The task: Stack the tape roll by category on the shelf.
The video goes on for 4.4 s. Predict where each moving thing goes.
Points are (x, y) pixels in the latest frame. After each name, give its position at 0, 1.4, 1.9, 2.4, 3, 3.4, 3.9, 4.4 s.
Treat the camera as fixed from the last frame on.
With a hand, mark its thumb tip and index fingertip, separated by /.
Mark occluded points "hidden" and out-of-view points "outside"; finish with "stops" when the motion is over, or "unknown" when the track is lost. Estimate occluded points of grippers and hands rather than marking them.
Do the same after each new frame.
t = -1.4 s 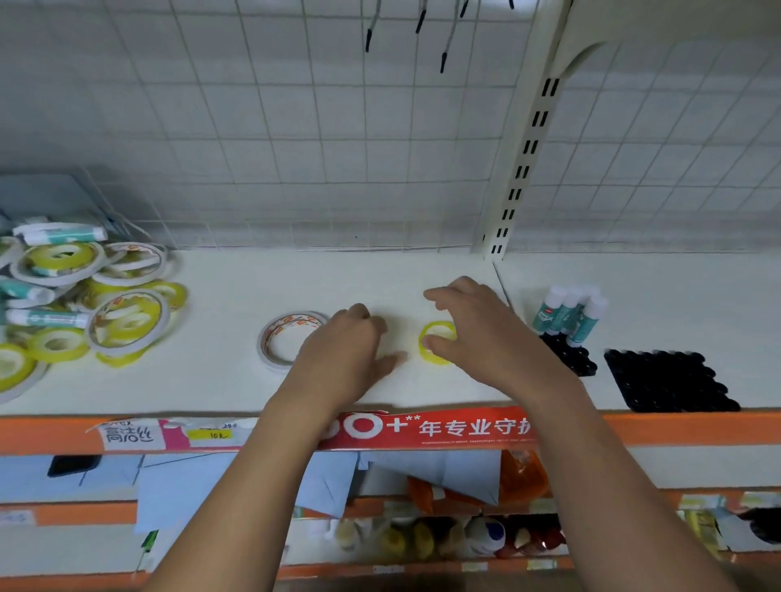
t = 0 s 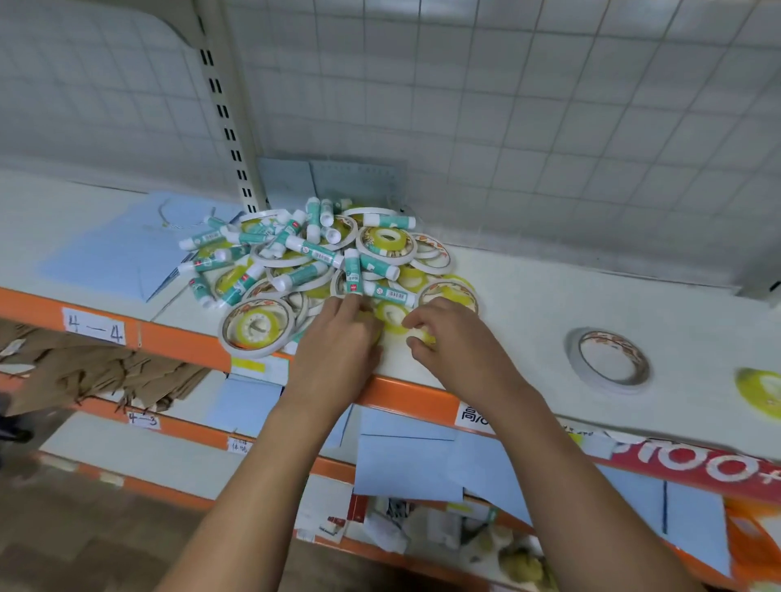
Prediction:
small yellow tape roll: hidden (360, 337) (505, 332) (722, 365) outside outside outside outside
small yellow tape roll: (394, 316) (394, 339) (546, 334) (765, 381) (780, 391) (773, 396) outside outside
left hand: (371, 341)/(373, 329) (370, 352)/(360, 313) (514, 346)/(506, 308) (723, 375)/(716, 338) outside outside/(766, 349) outside/(758, 386) outside/(768, 376)
right hand: (409, 336)/(403, 320) (375, 361)/(393, 341) (533, 348)/(525, 307) (757, 390)/(747, 350) outside outside outside outside

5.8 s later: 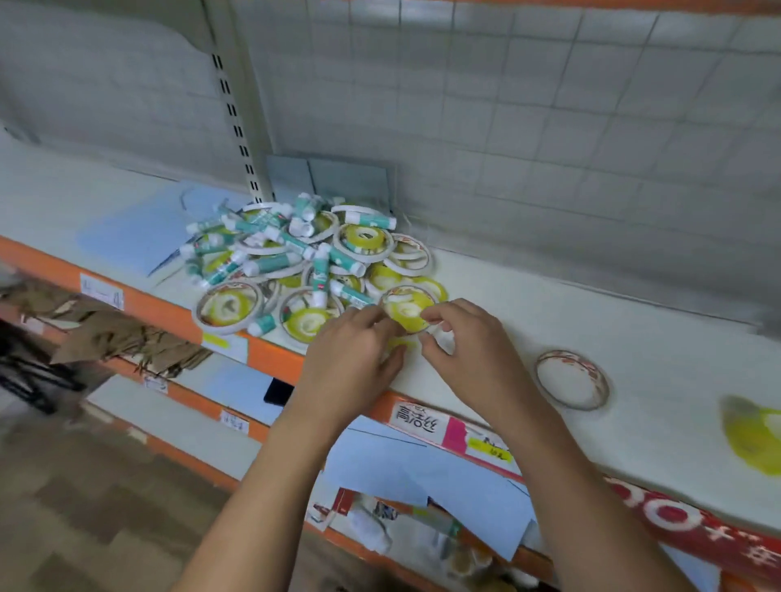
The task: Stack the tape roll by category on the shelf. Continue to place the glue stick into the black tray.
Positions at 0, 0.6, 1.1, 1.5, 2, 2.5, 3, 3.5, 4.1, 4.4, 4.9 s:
teal and white glue stick: (320, 276) (320, 276) (327, 290) (332, 301) (388, 304) (582, 404) outside outside outside stops
teal and white glue stick: (348, 261) (348, 261) (348, 261) (352, 264) (414, 295) (654, 428) outside outside outside outside outside
left hand: (401, 343)/(402, 327) (353, 296)/(357, 287) (333, 282)/(336, 277) (302, 294)/(332, 272) (361, 300)/(370, 280) (570, 408)/(586, 388) outside outside outside outside outside
right hand: (424, 335)/(421, 318) (366, 304)/(379, 280) (360, 271)/(361, 258) (349, 271)/(348, 248) (414, 313)/(410, 285) (667, 461)/(662, 413) outside outside outside outside outside

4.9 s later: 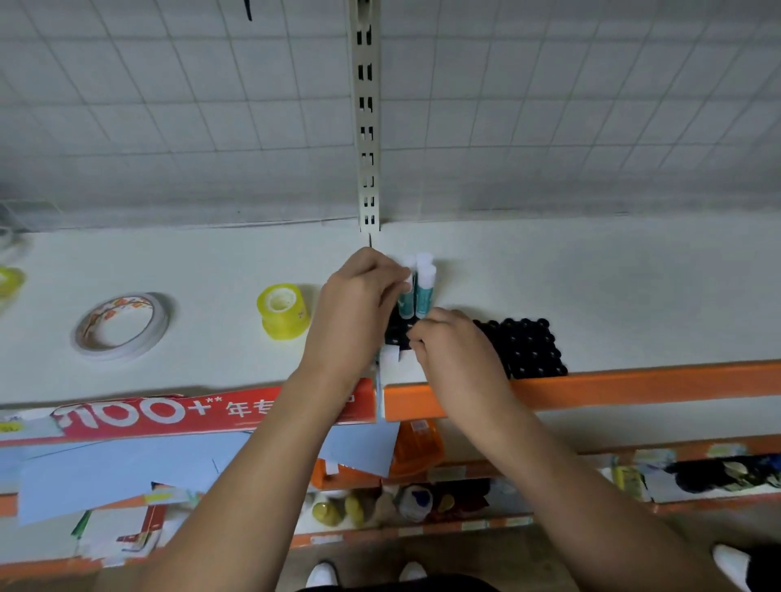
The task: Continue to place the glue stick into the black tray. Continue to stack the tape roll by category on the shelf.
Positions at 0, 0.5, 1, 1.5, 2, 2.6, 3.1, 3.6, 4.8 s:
teal and white glue stick: (388, 355) (384, 354) (380, 353) (384, 342) (390, 289) (393, 291) (391, 296) (391, 296) hidden
left hand: (401, 284)/(405, 275) (404, 279)/(408, 272) (359, 345)/(375, 324) (369, 343)/(382, 323) (386, 303)/(389, 279) (390, 301)/(385, 288) (385, 315)/(372, 310) (100, 353)/(80, 312) outside
right hand: (427, 341)/(421, 354) (422, 335)/(410, 335) (409, 339)/(403, 328) (394, 345)/(387, 323) (421, 339)/(405, 335) (427, 345)/(406, 336) (413, 345)/(398, 328) (105, 348)/(104, 275) outside

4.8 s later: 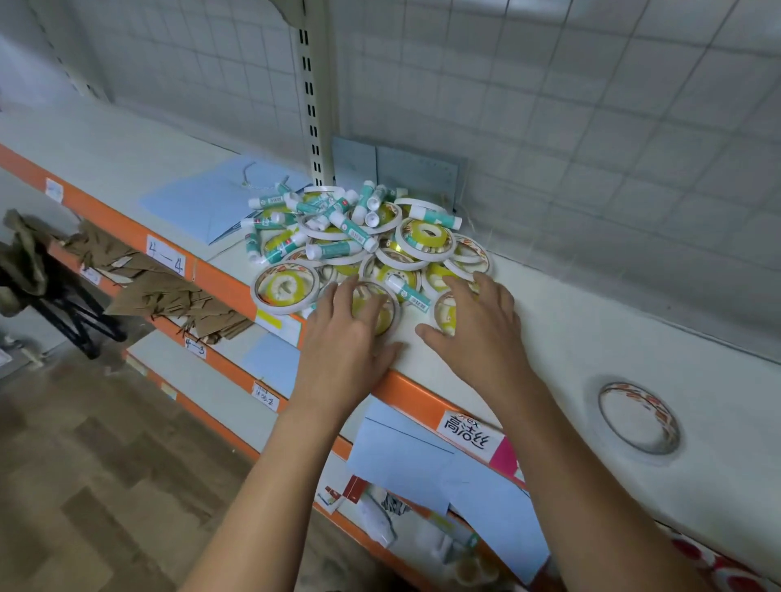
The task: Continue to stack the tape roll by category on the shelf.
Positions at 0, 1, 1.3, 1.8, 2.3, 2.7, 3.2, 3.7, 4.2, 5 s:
large white tape roll: (369, 309) (440, 315) (540, 346) (582, 354) (689, 418) (670, 416) (660, 413) (653, 412) (671, 415) (671, 415)
large white tape roll: (455, 312) (536, 335) (641, 388) (653, 407) (718, 450) (667, 441) (657, 440) (651, 442) hidden hidden
small yellow tape roll: hidden hidden (453, 315) (453, 315) (453, 315) (453, 315) (453, 315) (453, 315) (453, 315) (482, 336)
left hand: (399, 345)/(378, 298) (461, 352)/(459, 304) (552, 386)/(548, 333) (588, 390)/(577, 334) (691, 457)/(682, 393) (646, 456)/(630, 365) (632, 451)/(617, 392) (621, 452)/(609, 392) (535, 366)/(536, 342) (455, 350)/(454, 327)
right hand: (419, 326)/(448, 278) (501, 344)/(536, 304) (590, 392)/(630, 349) (593, 413)/(642, 364) (676, 476)/(721, 420) (647, 466)/(675, 415) (634, 461)/(674, 429) (632, 457)/(661, 408) (579, 370)/(579, 351) (462, 340)/(477, 340)

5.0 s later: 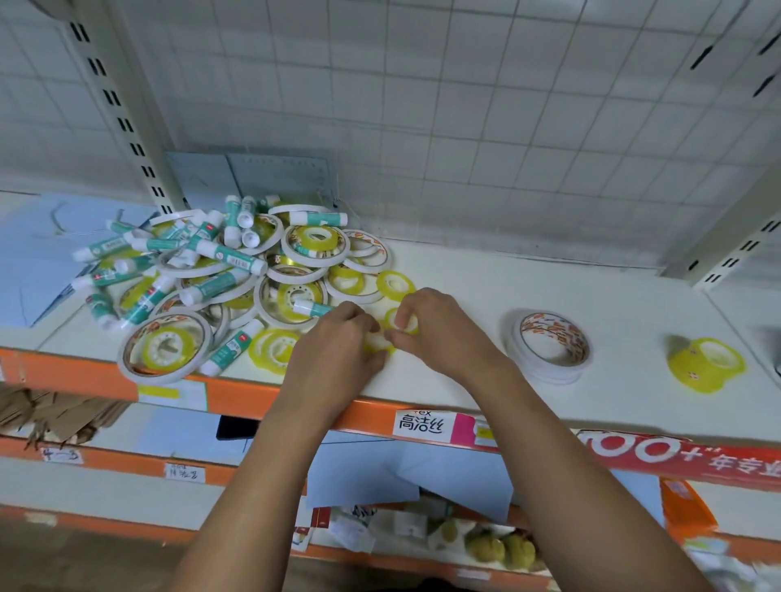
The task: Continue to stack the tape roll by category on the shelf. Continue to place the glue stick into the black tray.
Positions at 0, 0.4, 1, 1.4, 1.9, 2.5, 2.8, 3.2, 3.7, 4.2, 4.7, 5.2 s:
small yellow tape roll: (376, 345) (398, 339) (549, 325) (635, 333) (685, 331) (704, 342) (704, 341) (702, 340) (689, 318) (695, 318) (701, 318) (701, 318)
small yellow tape roll: (400, 322) (441, 327) (600, 329) (681, 339) (679, 349) (666, 358) (664, 356) (661, 353) (646, 333) hidden hidden hidden
left hand: (383, 348)/(375, 325) (402, 352)/(397, 325) (572, 340)/(573, 303) (671, 345)/(665, 309) (729, 346)/(720, 308) (723, 372)/(700, 334) (727, 370)/(695, 351) (705, 378)/(680, 370) (687, 353)/(665, 350) (689, 337)/(668, 321) (427, 353)/(412, 333) (282, 342)/(279, 327)
right hand: (387, 335)/(400, 330) (423, 337)/(435, 326) (605, 341)/(603, 306) (705, 351)/(699, 312) (716, 373)/(716, 312) (739, 377)/(726, 358) (729, 375)/(727, 363) (713, 386)/(721, 361) (699, 362)/(706, 341) (720, 329)/(708, 324) (441, 339)/(431, 328) (324, 314)/(318, 300)

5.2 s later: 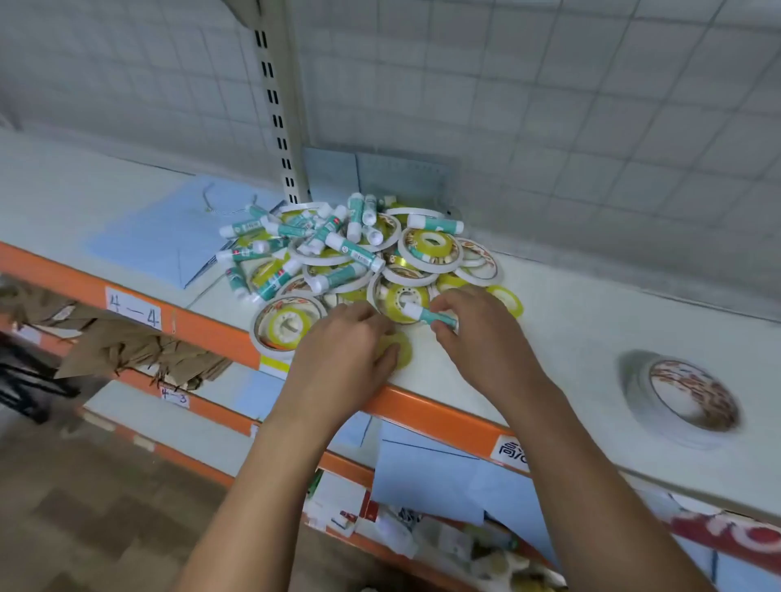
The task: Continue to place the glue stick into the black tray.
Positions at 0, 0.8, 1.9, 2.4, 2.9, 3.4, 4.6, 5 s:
teal and white glue stick: (431, 316) (427, 321) outside outside outside outside outside outside
left hand: (396, 342)/(392, 326) (340, 329)/(354, 307) outside outside outside outside outside outside
right hand: (435, 322)/(431, 306) (421, 327)/(415, 306) outside outside outside outside outside outside

